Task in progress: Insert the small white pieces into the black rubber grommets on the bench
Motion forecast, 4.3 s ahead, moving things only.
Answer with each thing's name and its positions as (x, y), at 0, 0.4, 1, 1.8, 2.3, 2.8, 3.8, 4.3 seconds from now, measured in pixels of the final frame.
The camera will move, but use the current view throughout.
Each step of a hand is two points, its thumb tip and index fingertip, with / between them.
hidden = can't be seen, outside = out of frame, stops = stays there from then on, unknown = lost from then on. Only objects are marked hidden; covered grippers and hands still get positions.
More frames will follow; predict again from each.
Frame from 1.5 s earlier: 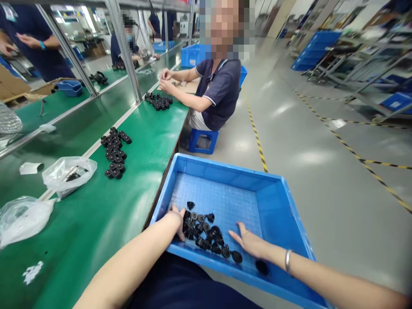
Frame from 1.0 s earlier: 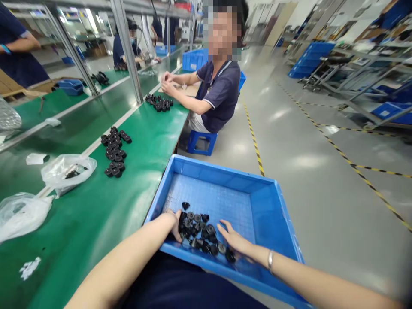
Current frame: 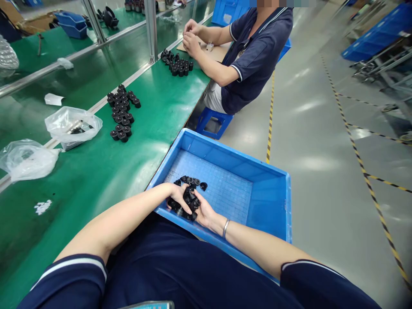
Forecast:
bunch of black grommets: (189, 200) (188, 204) (192, 196) (196, 182) (61, 242) outside (4, 264) outside
black grommet: hidden hidden hidden hidden hidden hidden (109, 141) (120, 139)
left hand: (192, 216)/(188, 185) (189, 226)/(187, 185) (193, 214)/(190, 184) (197, 194)/(195, 164) (68, 250)/(36, 231) (18, 284)/outside (19, 274)/outside (82, 241)/(79, 222)
right hand: (194, 191)/(184, 195) (187, 190)/(179, 194) (189, 183)/(187, 184) (193, 166)/(191, 162) (29, 240)/(25, 229) outside (91, 167)/(83, 155) (120, 143)/(117, 133)

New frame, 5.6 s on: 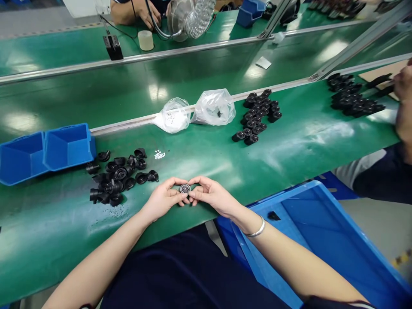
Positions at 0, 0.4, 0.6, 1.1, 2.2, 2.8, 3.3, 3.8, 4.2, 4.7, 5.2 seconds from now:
black grommet: (185, 190) (185, 189) (184, 189) (185, 190) (183, 184) (214, 159) (236, 140) stops
black grommet: (153, 176) (153, 176) (153, 176) (153, 176) (153, 176) (158, 182) stops
left hand: (191, 195)/(188, 186) (191, 194)/(187, 186) (186, 192)/(186, 185) (182, 188)/(185, 186) (175, 186)/(179, 180) (161, 186)/(162, 176) (160, 190)/(165, 179) (159, 186)/(160, 175) stops
right hand: (191, 194)/(189, 186) (190, 190)/(189, 185) (192, 186)/(189, 185) (189, 187)/(186, 185) (180, 191)/(181, 181) (211, 161)/(213, 155) (197, 153)/(196, 149) (165, 152)/(164, 154) (165, 154)/(164, 156) (166, 155)/(166, 157) (161, 170)/(160, 173)

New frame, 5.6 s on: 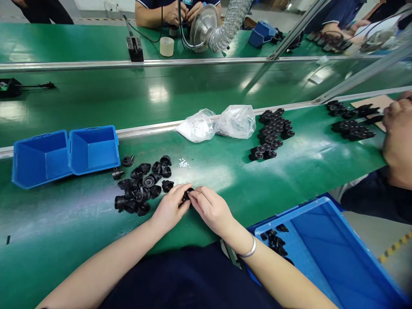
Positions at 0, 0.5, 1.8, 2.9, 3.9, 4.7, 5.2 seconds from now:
black grommet: (188, 194) (189, 193) (186, 192) (188, 191) (189, 195) (194, 204) (204, 214)
left hand: (186, 199)/(193, 185) (187, 199)/(194, 185) (190, 197)/(191, 184) (188, 197)/(191, 184) (192, 200)/(193, 185) (199, 204)/(200, 198) (216, 215)/(210, 201)
right hand: (193, 196)/(189, 195) (192, 198)/(187, 197) (190, 190)/(188, 192) (195, 202)/(186, 188) (202, 200)/(195, 186) (196, 211)/(193, 198) (204, 222)/(204, 208)

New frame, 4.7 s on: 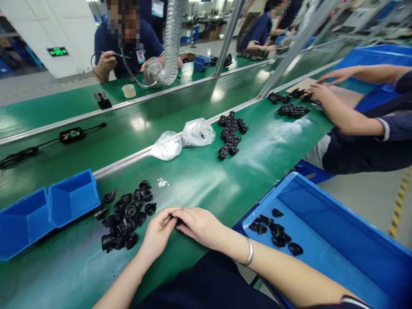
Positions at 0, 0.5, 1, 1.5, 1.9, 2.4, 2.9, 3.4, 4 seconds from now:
black grommet: (176, 221) (181, 226) (242, 157) (266, 129) stops
black grommet: (150, 209) (150, 209) (152, 209) (154, 209) (173, 219) stops
pinch of small white pieces: hidden hidden hidden hidden hidden hidden (163, 145) (166, 180) (168, 180)
left hand: (177, 219)/(180, 213) (194, 224)/(191, 212) (150, 221)/(155, 215) (153, 213)/(153, 206) (174, 223)/(178, 212) stops
right hand: (177, 227)/(171, 215) (187, 235)/(185, 221) (250, 163)/(256, 155) (202, 146)/(199, 146) (160, 152)/(162, 150) (158, 153)/(161, 151) (161, 146)/(162, 147) (167, 183)/(164, 180) (181, 151)/(181, 155)

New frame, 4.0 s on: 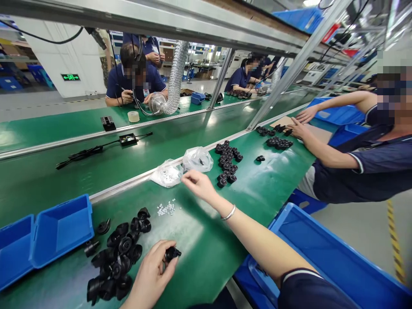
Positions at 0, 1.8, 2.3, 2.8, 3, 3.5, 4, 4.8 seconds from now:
black grommet: (172, 254) hidden (172, 251) (172, 253) (172, 253) (170, 254) (166, 250) (164, 251)
pinch of small dark springs: hidden hidden hidden hidden (199, 164) (182, 203) stops

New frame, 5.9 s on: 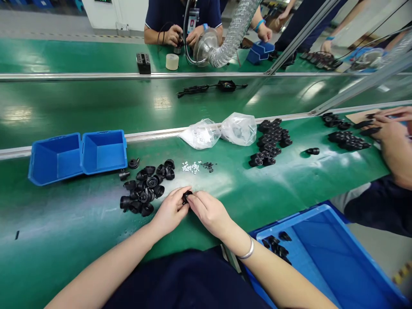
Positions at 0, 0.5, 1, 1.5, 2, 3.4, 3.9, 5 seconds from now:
black grommet: (187, 197) (190, 194) (191, 193) (187, 193) (185, 192) (200, 208) (273, 185) (345, 144)
left hand: (186, 205)/(192, 188) (192, 202)/(191, 188) (193, 203)/(193, 189) (191, 203)/(192, 190) (189, 202)/(191, 189) (193, 203)/(197, 195) (192, 194)/(191, 178) (192, 193)/(196, 195)
right hand: (192, 201)/(185, 200) (216, 174)/(213, 174) (219, 165)/(219, 169) (192, 196)/(189, 196) (195, 205)/(185, 193) (196, 213)/(191, 196) (255, 186)/(257, 181) (204, 160)/(203, 162)

